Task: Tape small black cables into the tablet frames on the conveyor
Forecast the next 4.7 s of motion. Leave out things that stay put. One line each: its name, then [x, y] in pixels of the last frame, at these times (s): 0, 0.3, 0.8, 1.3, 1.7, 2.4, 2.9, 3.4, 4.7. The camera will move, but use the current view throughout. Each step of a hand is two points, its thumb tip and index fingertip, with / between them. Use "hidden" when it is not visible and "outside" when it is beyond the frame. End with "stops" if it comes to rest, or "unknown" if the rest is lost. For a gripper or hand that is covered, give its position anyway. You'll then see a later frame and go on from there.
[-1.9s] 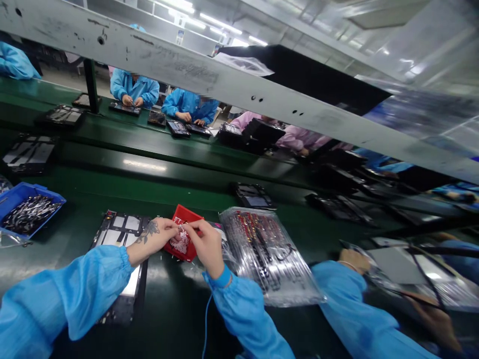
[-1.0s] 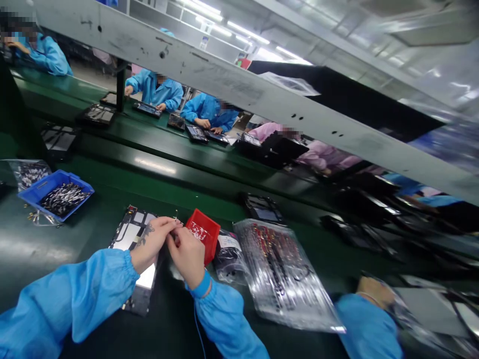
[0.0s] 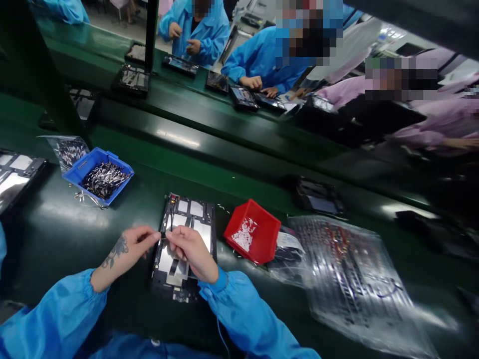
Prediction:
open black tablet frame: [184, 249] [184, 249] [184, 249] [184, 249] [184, 249] [184, 249] [184, 249] [186, 246] [179, 147]
small black cable: [164, 234] [164, 235] [164, 235] [164, 232] [169, 231] [171, 230] [172, 229] [169, 227] hidden
left hand: [158, 234]/[155, 245] [164, 235]/[157, 245] [161, 235]/[163, 225] [160, 238]/[161, 225] [160, 236]/[168, 235] [161, 237]/[174, 236] [163, 237]/[174, 237] [160, 237]/[174, 233] [81, 195]/[84, 187]
right hand: [165, 231]/[173, 241] [168, 233]/[174, 242] [170, 235]/[175, 244] [168, 229]/[169, 233] [174, 224]/[175, 228] [174, 223]/[175, 225] [174, 216]/[185, 218] [179, 304]/[181, 290] unknown

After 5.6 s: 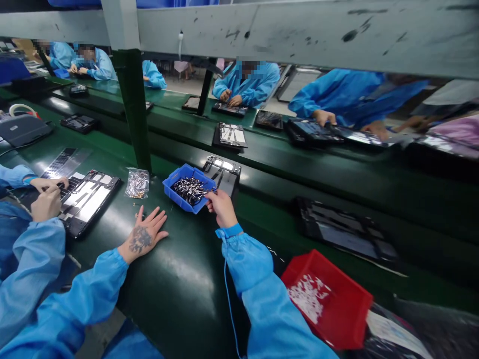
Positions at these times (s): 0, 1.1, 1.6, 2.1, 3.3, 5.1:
open black tablet frame: [346, 232] [346, 232] [346, 232] [346, 232] [346, 232] [270, 200]
blue bin of cables: [189, 188] [163, 201] stops
small black cable: hidden [146, 228] [146, 229] [145, 230] [248, 289] [226, 257]
left hand: [165, 232]/[168, 218] [145, 239]/[143, 244] unknown
right hand: [205, 196]/[207, 194] outside outside outside outside [296, 205]/[302, 211]

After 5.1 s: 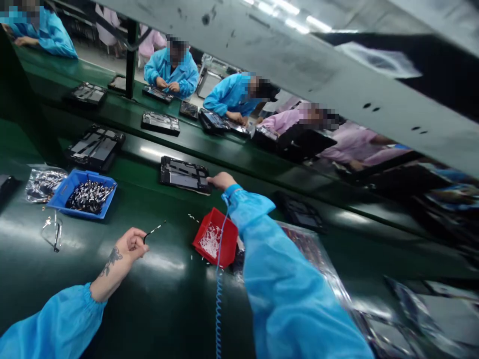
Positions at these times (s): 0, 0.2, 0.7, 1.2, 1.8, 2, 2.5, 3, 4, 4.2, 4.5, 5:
open black tablet frame: [185, 175] [184, 174] [180, 165] [155, 266] stops
small black cable: [153, 231] [150, 229] [132, 212] [143, 221] [226, 235] [242, 240] [231, 235] [232, 237] [209, 209] [208, 209] [192, 222] [143, 243]
left hand: [153, 245]/[146, 237] [151, 241]/[147, 235] [135, 228]/[129, 219] [144, 228]/[140, 224] [230, 238]/[222, 241] [247, 248]/[240, 246] [229, 238]/[231, 238] [234, 240]/[230, 237] [214, 215]/[209, 211] [216, 217]/[214, 214] [195, 230]/[191, 214] [126, 249]/[129, 235]
right hand: [202, 176]/[206, 179] [198, 167]/[198, 168] [198, 166]/[196, 168] [167, 228]/[164, 220] [240, 228]/[231, 227] [246, 233]/[242, 239] [237, 241]/[227, 236] [241, 226]/[234, 231] [232, 226]/[224, 225] [196, 223]/[196, 227] [188, 223]/[185, 233] [144, 249]/[151, 260]

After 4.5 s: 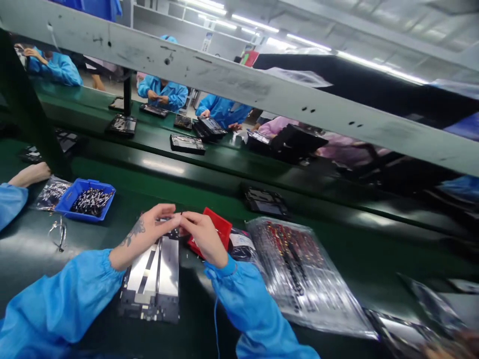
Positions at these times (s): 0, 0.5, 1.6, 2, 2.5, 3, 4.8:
small black cable: [178, 215] [139, 240] [136, 250] [138, 246] [143, 243] [143, 244] hidden
left hand: [180, 220]/[178, 209] [124, 246]/[127, 235] [131, 254]/[133, 238] [130, 254]/[133, 250] [131, 254]/[144, 249] [131, 254]/[144, 250] [161, 197]/[165, 184]
right hand: [174, 215]/[174, 226] [140, 246]/[147, 255] [139, 248]/[139, 252] [143, 237]/[143, 239] stops

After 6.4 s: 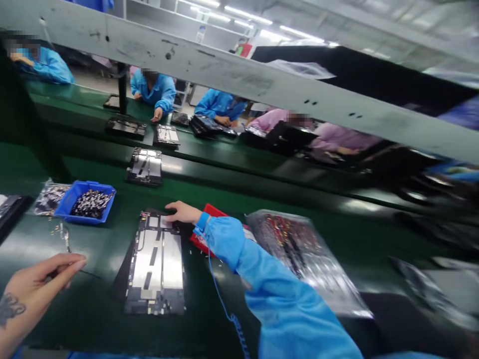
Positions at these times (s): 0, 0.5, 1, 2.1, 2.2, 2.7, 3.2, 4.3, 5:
small black cable: [87, 271] hidden hidden [177, 245] [181, 247] [178, 245] [178, 245] [178, 251] [179, 253]
right hand: [167, 219]/[165, 210] [254, 274]/[251, 276] [251, 270]/[247, 271] [187, 260]/[184, 270] [187, 262]/[185, 270] [188, 264]/[185, 263] stops

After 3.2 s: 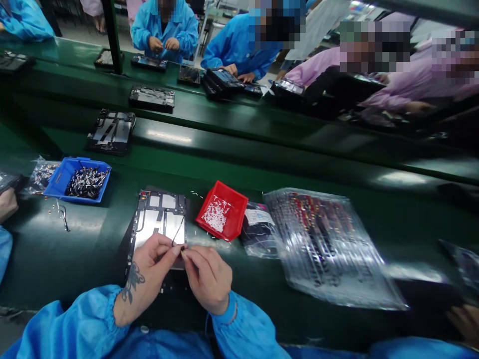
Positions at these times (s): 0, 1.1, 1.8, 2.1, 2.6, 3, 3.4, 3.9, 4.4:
small black cable: [177, 232] [177, 239] [178, 242] [180, 243] [208, 229] [233, 215] [229, 212] stops
left hand: [180, 247]/[174, 249] [187, 253]/[177, 248] [187, 254]/[180, 249] [187, 255]/[180, 248] [220, 242]/[209, 230] [234, 216]/[234, 217] [226, 214]/[234, 217] [228, 215]/[230, 220] [225, 218]/[229, 226]
right hand: [187, 254]/[182, 252] [188, 253]/[184, 250] [188, 251]/[184, 249] [186, 251]/[183, 249] [221, 208]/[218, 217] [243, 203]/[241, 210] [236, 217]/[226, 213] [233, 205]/[230, 212] [234, 213]/[229, 218]

